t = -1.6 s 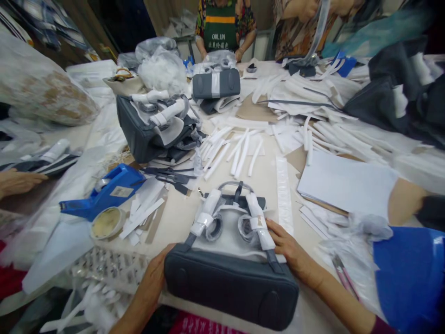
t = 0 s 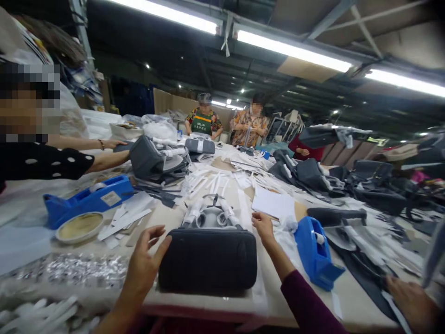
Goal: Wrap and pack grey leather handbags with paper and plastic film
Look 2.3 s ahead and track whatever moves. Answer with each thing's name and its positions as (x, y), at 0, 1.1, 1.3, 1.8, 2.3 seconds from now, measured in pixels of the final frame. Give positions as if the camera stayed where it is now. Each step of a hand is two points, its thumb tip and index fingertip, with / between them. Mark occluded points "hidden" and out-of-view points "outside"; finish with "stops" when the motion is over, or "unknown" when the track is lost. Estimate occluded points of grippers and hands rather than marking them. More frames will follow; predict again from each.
left hand: (172, 237)/(167, 229) (220, 190)/(226, 190) (216, 201)/(222, 198) (214, 196)/(222, 193) (213, 200)/(216, 196)
right hand: (252, 216)/(250, 214) (253, 211)/(250, 212) (255, 211)/(250, 211) (217, 193)/(220, 193) (218, 193)/(221, 191)

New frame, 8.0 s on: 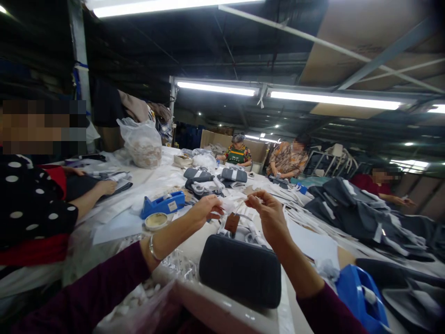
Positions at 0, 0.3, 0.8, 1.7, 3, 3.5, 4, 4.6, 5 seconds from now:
brown hang tag with string: (232, 223) (250, 231) (249, 260) (250, 269) (270, 239) (277, 216) (272, 217) (267, 218) (264, 218)
left hand: (224, 204)/(222, 203) (232, 235)/(231, 239) (270, 219)/(264, 230) (258, 222)/(257, 221) (249, 207)/(249, 201) (255, 210)/(255, 210) unknown
right hand: (250, 195)/(250, 198) (264, 190)/(262, 195) (267, 207)/(253, 199) (242, 264)/(235, 256) (266, 229)/(262, 227) (266, 203)/(266, 206) (254, 221)/(251, 221) (254, 221)/(251, 220) (257, 213)/(254, 212)

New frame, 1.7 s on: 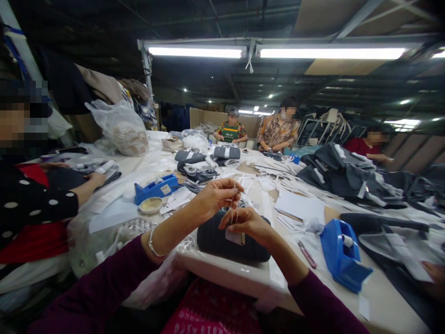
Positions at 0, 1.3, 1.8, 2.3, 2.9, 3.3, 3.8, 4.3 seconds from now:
brown hang tag with string: (235, 236) (257, 208) (267, 187) (263, 188) (258, 189) (255, 190) (248, 181) (243, 184)
left hand: (241, 193)/(241, 192) (236, 180)/(235, 175) (246, 184)/(245, 184) unknown
right hand: (229, 233)/(223, 227) (253, 199)/(250, 198) (256, 176)/(256, 179) (247, 194)/(244, 195) (247, 194)/(244, 194) (249, 187)/(245, 186) (256, 185)/(253, 180) (245, 187)/(246, 189)

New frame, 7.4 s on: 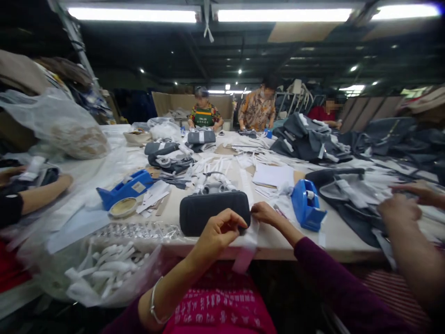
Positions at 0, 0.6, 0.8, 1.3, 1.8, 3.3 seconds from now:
long white tissue paper strip: (249, 237) (260, 226) (260, 220) (264, 219) (267, 216) (291, 234)
left hand: (243, 232)/(247, 228) (249, 257)/(262, 240) (256, 249)/(266, 241) (270, 252)/(272, 234) (279, 240)/(271, 223) (274, 213)/(290, 223)
right hand: (257, 215)/(251, 217) (259, 214)/(255, 213) (259, 210)/(255, 213) (265, 205)/(262, 208) (264, 199)/(261, 201) (301, 233)/(306, 239)

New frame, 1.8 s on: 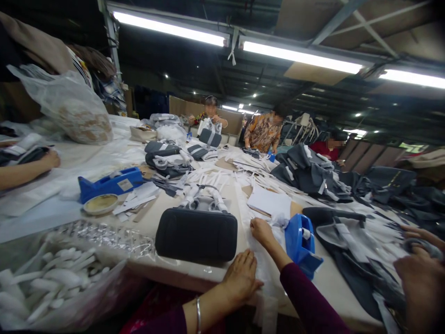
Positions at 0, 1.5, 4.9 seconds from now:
long white tissue paper strip: (256, 249) (280, 280) (201, 276)
left hand: (265, 284)/(259, 259) (265, 251)/(280, 267) (208, 188)/(210, 188)
right hand: (256, 227)/(252, 228) (293, 289)/(298, 298) (192, 263)/(193, 264)

